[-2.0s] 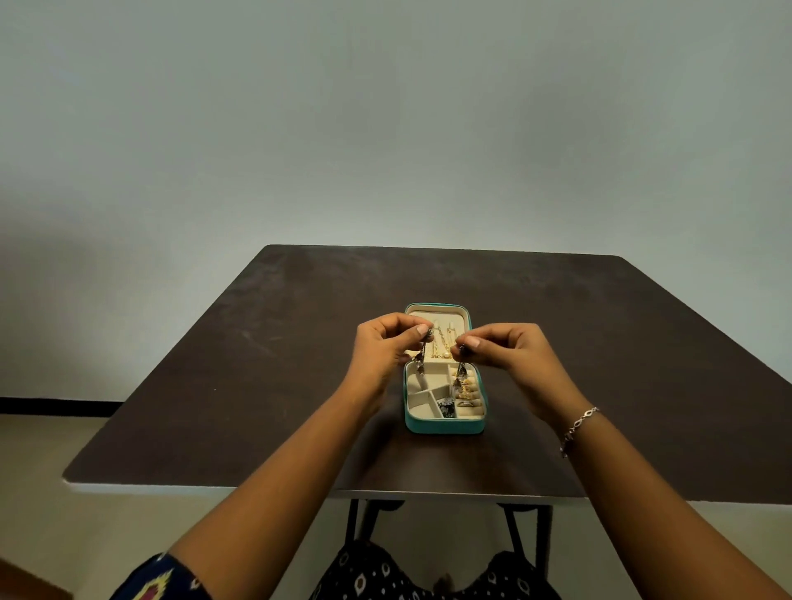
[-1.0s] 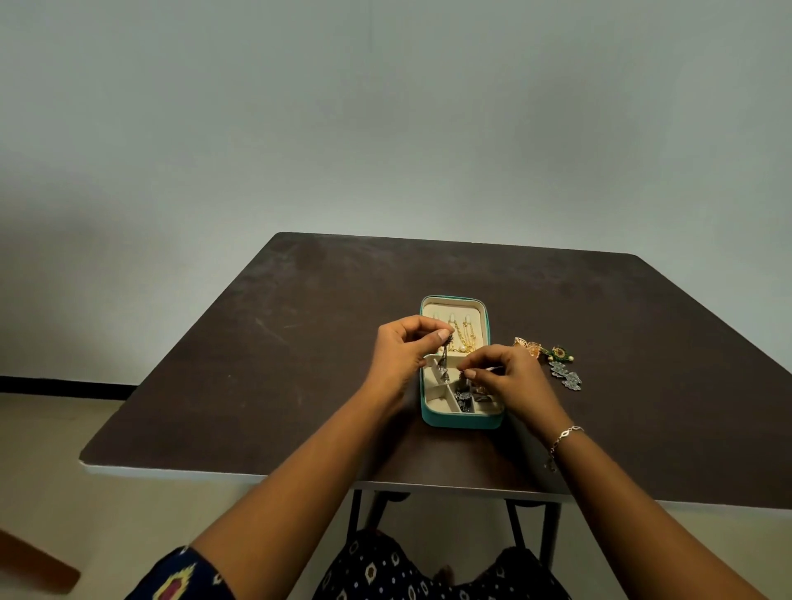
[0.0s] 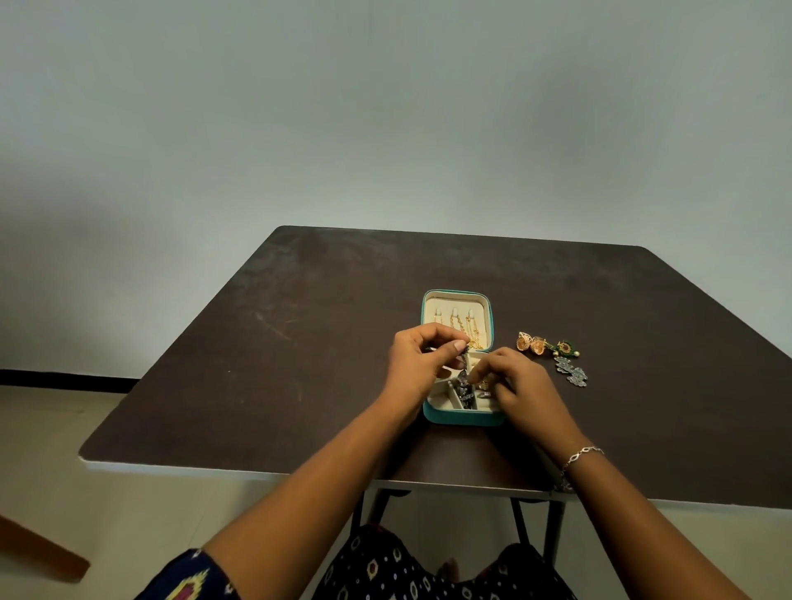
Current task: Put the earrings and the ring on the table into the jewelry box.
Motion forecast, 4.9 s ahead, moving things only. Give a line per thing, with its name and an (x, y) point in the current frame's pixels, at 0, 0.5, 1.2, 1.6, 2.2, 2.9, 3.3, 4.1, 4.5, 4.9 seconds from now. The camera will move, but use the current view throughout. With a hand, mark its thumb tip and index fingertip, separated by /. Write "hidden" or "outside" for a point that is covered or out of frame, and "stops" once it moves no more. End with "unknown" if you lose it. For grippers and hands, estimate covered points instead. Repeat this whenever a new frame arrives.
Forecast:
dark silver dangling earring: (464, 376) (466, 386) (463, 387) (461, 396) (464, 395) stops
silver ornate earring: (578, 377) (578, 377) (578, 377) (578, 377) (578, 377) (578, 377) (578, 377) (578, 372) (597, 376) (609, 370)
left hand: (461, 346)/(468, 340) (465, 361)/(468, 357) (439, 367)/(458, 370) (440, 374)/(460, 379) (439, 377)/(458, 379) (519, 395)/(536, 391) (564, 407)/(575, 404) (560, 367)/(576, 363) (564, 363)/(582, 351) (563, 358)/(578, 343)
right hand: (500, 381)/(471, 383) (497, 380)/(473, 378) (503, 390)/(472, 381) (507, 399)/(468, 399) (506, 404)/(469, 404) (586, 411)/(553, 402) (602, 396)/(591, 381) (582, 363)/(583, 365) (601, 367)/(601, 370) (616, 368)/(619, 367)

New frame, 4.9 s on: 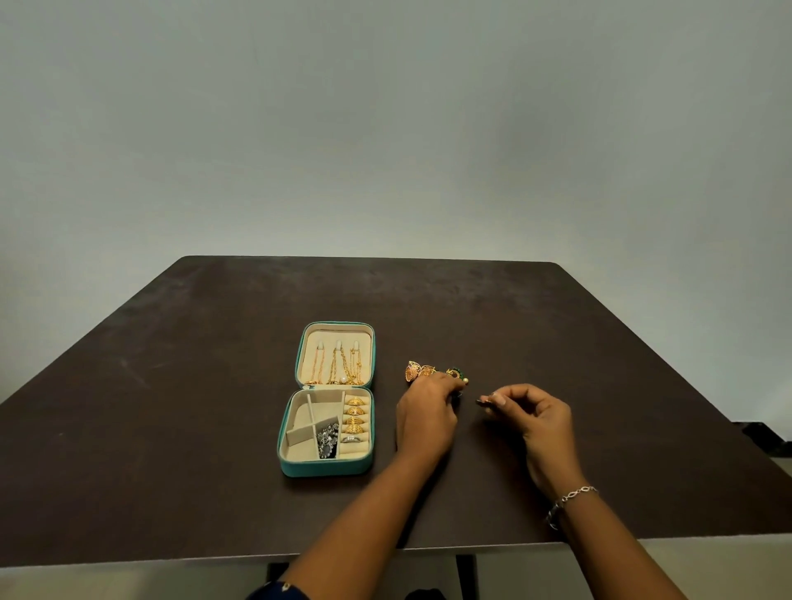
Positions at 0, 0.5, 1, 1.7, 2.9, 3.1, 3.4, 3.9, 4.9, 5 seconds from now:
silver ornate earring: (458, 396) (457, 396) (454, 402) (448, 426) (299, 396) (286, 401) (275, 418) (272, 417) (292, 447) (294, 447)
silver ornate earring: (484, 401) (483, 406) (480, 410) (478, 423) (346, 412) (317, 438) (301, 449) (300, 450) hidden hidden
left hand: (446, 389)/(463, 371) (452, 391)/(464, 380) (448, 395)/(460, 378) (438, 422)/(450, 411) (296, 391)/(302, 373) (277, 400)/(290, 379) (269, 415)/(279, 399) (270, 417)/(272, 407) (277, 428)/(294, 410) (281, 425)/(294, 409)
right hand: (492, 398)/(493, 397) (489, 403)/(484, 390) (492, 411)/(479, 394) (491, 416)/(473, 403) (348, 403)/(342, 392) (316, 417)/(308, 409) (306, 430)/(292, 424) (301, 427)/(296, 424) (304, 437)/(296, 443) (313, 443)/(296, 447)

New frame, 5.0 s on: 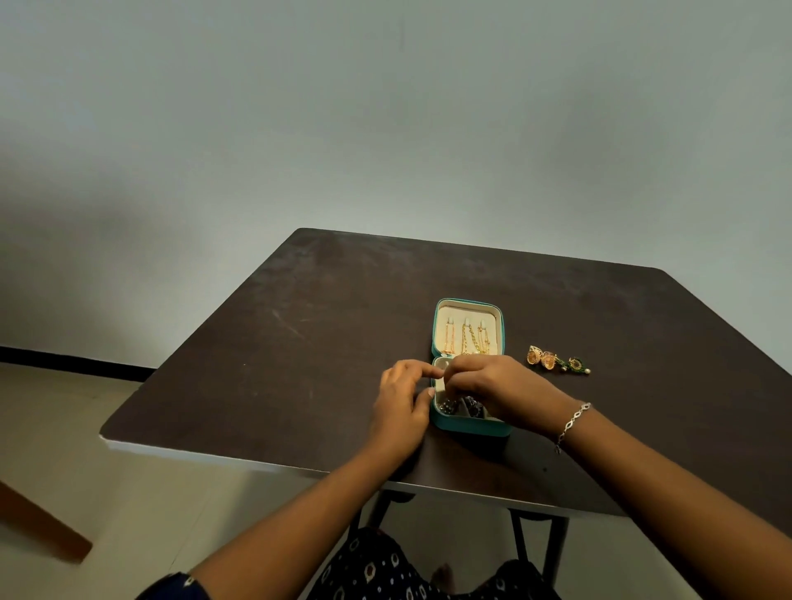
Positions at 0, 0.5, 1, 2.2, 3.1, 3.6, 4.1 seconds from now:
rose-gold bell earring: (533, 355) (533, 355) (533, 355) hidden hidden (546, 352) (568, 384)
rose-gold bell earring: (548, 360) (548, 360) (548, 360) (548, 360) (554, 353) (564, 353) (580, 366)
left hand: (432, 382)/(443, 370) (432, 383)/(442, 368) (425, 376)/(437, 370) (531, 336)/(534, 333) (535, 331)/(534, 334) (534, 331)/(543, 337) (562, 357)/(581, 363)
right hand: (465, 401)/(453, 402) (458, 415)/(441, 407) (515, 393)/(507, 389) (551, 350)/(549, 340) (559, 351)/(565, 350) (574, 356)/(583, 358) (582, 361)/(587, 363)

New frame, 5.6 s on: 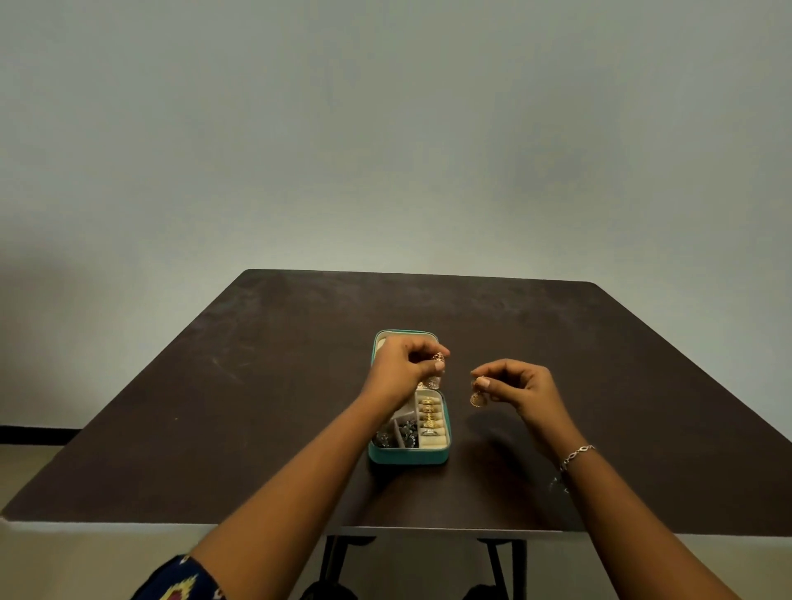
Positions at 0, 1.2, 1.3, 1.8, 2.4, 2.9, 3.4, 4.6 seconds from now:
rose-gold bell earring: (434, 375) (353, 385) (354, 387) (359, 393) (364, 399) (366, 407) (370, 400) (380, 401)
rose-gold bell earring: (479, 395) (378, 410) (379, 409) (378, 407) (381, 412) stops
left hand: (439, 365)/(447, 351) (353, 370)/(358, 362) (355, 370)/(360, 363) (353, 375)/(362, 367) (357, 380)/(364, 374) (362, 382)/(369, 382) (355, 372)/(357, 365) (375, 409)/(378, 382)
right hand: (479, 381)/(474, 374) (381, 401)/(373, 395) (379, 401)/(371, 395) (376, 399)/(371, 396) (390, 397)/(379, 389) (385, 385)/(372, 380) (367, 386)/(365, 381) (392, 392)/(378, 394)

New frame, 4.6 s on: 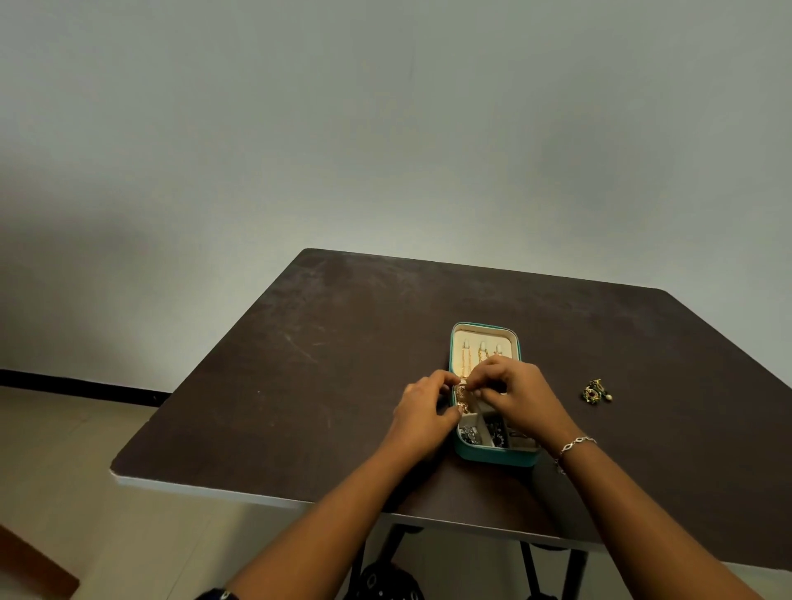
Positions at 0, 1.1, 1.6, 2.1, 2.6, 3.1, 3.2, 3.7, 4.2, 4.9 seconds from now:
green and gold earring: (592, 395) (592, 395) (592, 395) (592, 395) (592, 395) (596, 398) (597, 399) (601, 403) (604, 406) hidden
green and gold earring: (600, 388) (600, 388) (600, 388) (600, 388) (600, 388) (600, 386) (602, 386) (619, 392) (642, 418) (641, 422)
left hand: (460, 403)/(462, 376) (461, 402)/(463, 384) (480, 382)/(482, 358) (647, 475)/(658, 462) (590, 408)/(595, 401) (591, 380)/(579, 378) (593, 381)/(583, 379) (592, 385)/(592, 389) (597, 391)/(604, 396) (619, 414)/(630, 407)
right hand: (479, 388)/(465, 388) (500, 409)/(473, 406) (549, 431)/(521, 415) (627, 447)/(620, 432) (612, 391)/(609, 384) (591, 386)/(596, 381) (594, 388)/(600, 384) (613, 397)/(610, 383) (635, 419)/(634, 407) (636, 425)/(639, 412)

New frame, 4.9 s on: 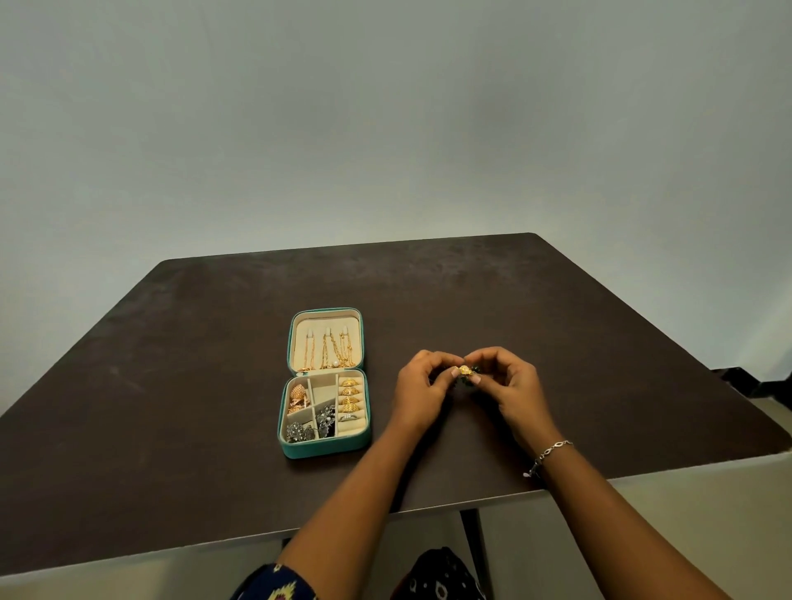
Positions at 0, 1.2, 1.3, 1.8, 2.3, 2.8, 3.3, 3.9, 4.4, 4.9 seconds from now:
green and gold earring: hidden (444, 380) (444, 380) (442, 388) (443, 388) (375, 374) (263, 396) stops
green and gold earring: (468, 374) (467, 376) (466, 377) (471, 380) (473, 388) (454, 392) (355, 376) (319, 388) stops
left hand: (455, 369)/(465, 359) (449, 358)/(451, 365) (448, 359)/(450, 363) (443, 369)/(450, 370) (440, 388)/(448, 368) (367, 366)/(377, 348) (256, 390)/(263, 375) (260, 394)/(262, 382) stops
right hand: (468, 376)/(465, 364) (464, 377)/(458, 364) (464, 377)/(459, 365) (472, 372)/(464, 359) (484, 364)/(463, 370) (472, 364)/(446, 373) (358, 370)/(351, 360) (320, 378)/(311, 374) (318, 383)/(311, 380) (317, 389)/(311, 384)

